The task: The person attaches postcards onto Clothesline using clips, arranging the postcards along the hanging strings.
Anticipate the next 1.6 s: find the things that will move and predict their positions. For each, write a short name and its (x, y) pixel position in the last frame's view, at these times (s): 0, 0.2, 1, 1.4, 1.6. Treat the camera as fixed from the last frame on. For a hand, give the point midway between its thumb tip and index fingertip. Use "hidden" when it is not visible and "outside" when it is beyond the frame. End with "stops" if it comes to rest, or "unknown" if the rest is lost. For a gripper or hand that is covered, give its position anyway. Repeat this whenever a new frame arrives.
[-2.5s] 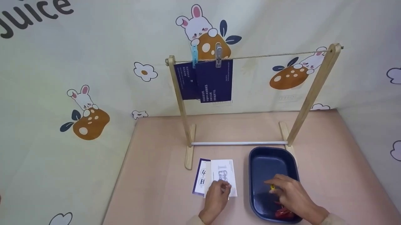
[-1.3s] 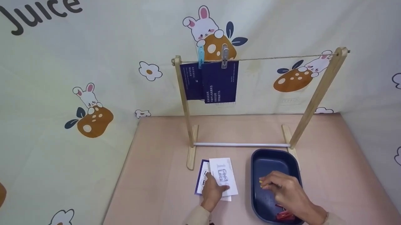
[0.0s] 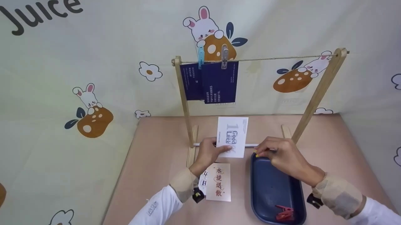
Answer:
white Good Luck postcard: (232, 137) (232, 128) (239, 100) (245, 91) (247, 87)
yellow clothespin: (256, 154) (254, 148) (252, 99) (255, 70) (255, 57)
left hand: (226, 146) (227, 138) (232, 112) (239, 104) (241, 101)
right hand: (255, 156) (252, 147) (252, 97) (255, 65) (257, 51)

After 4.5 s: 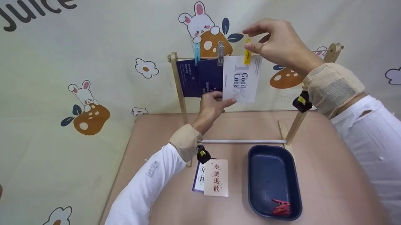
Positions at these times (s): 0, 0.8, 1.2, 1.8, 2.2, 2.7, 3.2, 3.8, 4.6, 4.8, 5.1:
left hand: (231, 101) (227, 113) (231, 126) (234, 151) (235, 161) (240, 168) (248, 178) (250, 189) (251, 196) stops
right hand: (242, 41) (254, 68) (255, 92) (247, 131) (247, 148) (251, 162) (255, 173) (260, 185) (270, 198) (271, 200) (272, 205)

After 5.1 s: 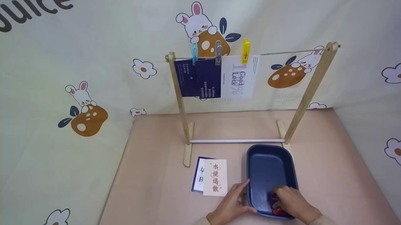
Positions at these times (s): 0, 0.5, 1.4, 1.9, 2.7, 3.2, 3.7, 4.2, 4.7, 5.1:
pale pink postcard with red characters: (215, 178) (215, 178) (215, 178) (215, 178) (215, 177) (215, 177) (216, 176) (220, 175) (226, 170) (233, 154)
red clothespin: (276, 202) (275, 204) (273, 196) (269, 189) (262, 182) (260, 181) (258, 184) (258, 181) (262, 173) (269, 158)
left hand: (250, 196) (250, 196) (246, 197) (239, 195) (211, 182) (205, 180) (207, 183) (212, 184) (218, 180) (226, 165)
right hand: (271, 204) (272, 204) (270, 203) (267, 195) (259, 185) (256, 184) (252, 186) (252, 184) (257, 175) (264, 159)

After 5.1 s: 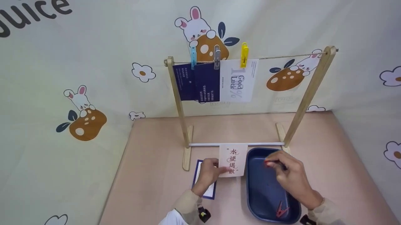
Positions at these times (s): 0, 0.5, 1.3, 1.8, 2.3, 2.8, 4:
pale pink postcard with red characters: (232, 160) (247, 136) (265, 93) (269, 84) (265, 82) stops
red clothespin: (268, 164) (272, 126) (276, 62) (278, 46) (274, 49) (271, 52) (271, 54)
left hand: (225, 169) (238, 146) (257, 107) (260, 98) (255, 97) (254, 94) (229, 110)
right hand: (263, 163) (269, 124) (278, 57) (280, 38) (274, 42) (272, 47) (288, 64)

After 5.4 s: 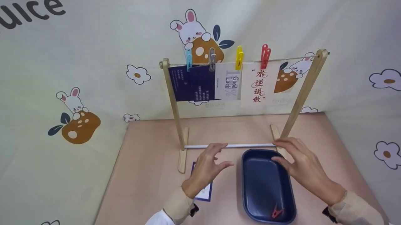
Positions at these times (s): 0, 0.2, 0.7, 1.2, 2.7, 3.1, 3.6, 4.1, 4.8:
red clothespin: (277, 212) (277, 212) (277, 212) (277, 212) (271, 208) (268, 206) (263, 201) (258, 202) (257, 200)
left hand: (228, 156) (234, 167) (239, 178) (243, 193) (245, 205) (243, 204) (223, 194) (198, 191) (193, 191)
right hand: (271, 152) (265, 162) (264, 177) (264, 191) (270, 205) (266, 204) (261, 201) stops

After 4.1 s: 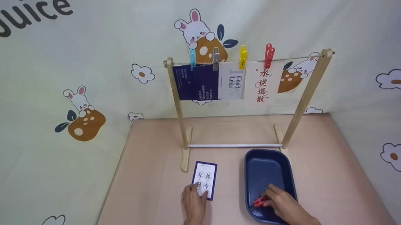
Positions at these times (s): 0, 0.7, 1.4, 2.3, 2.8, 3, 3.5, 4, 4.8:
blue-bordered white postcard: (204, 181) (205, 181) (212, 173) (242, 141) (266, 123) (274, 115) (285, 96) (293, 88) (294, 81)
red clothespin: (260, 202) (259, 199) (263, 194) (280, 146) (289, 111) (292, 98) (302, 66) (314, 49) (305, 53)
left hand: (200, 190) (196, 190) (205, 185) (230, 154) (253, 136) (259, 129) (271, 113) (275, 106) (277, 98)
right hand: (260, 201) (260, 201) (264, 195) (283, 147) (292, 112) (297, 97) (308, 64) (321, 45) (308, 47)

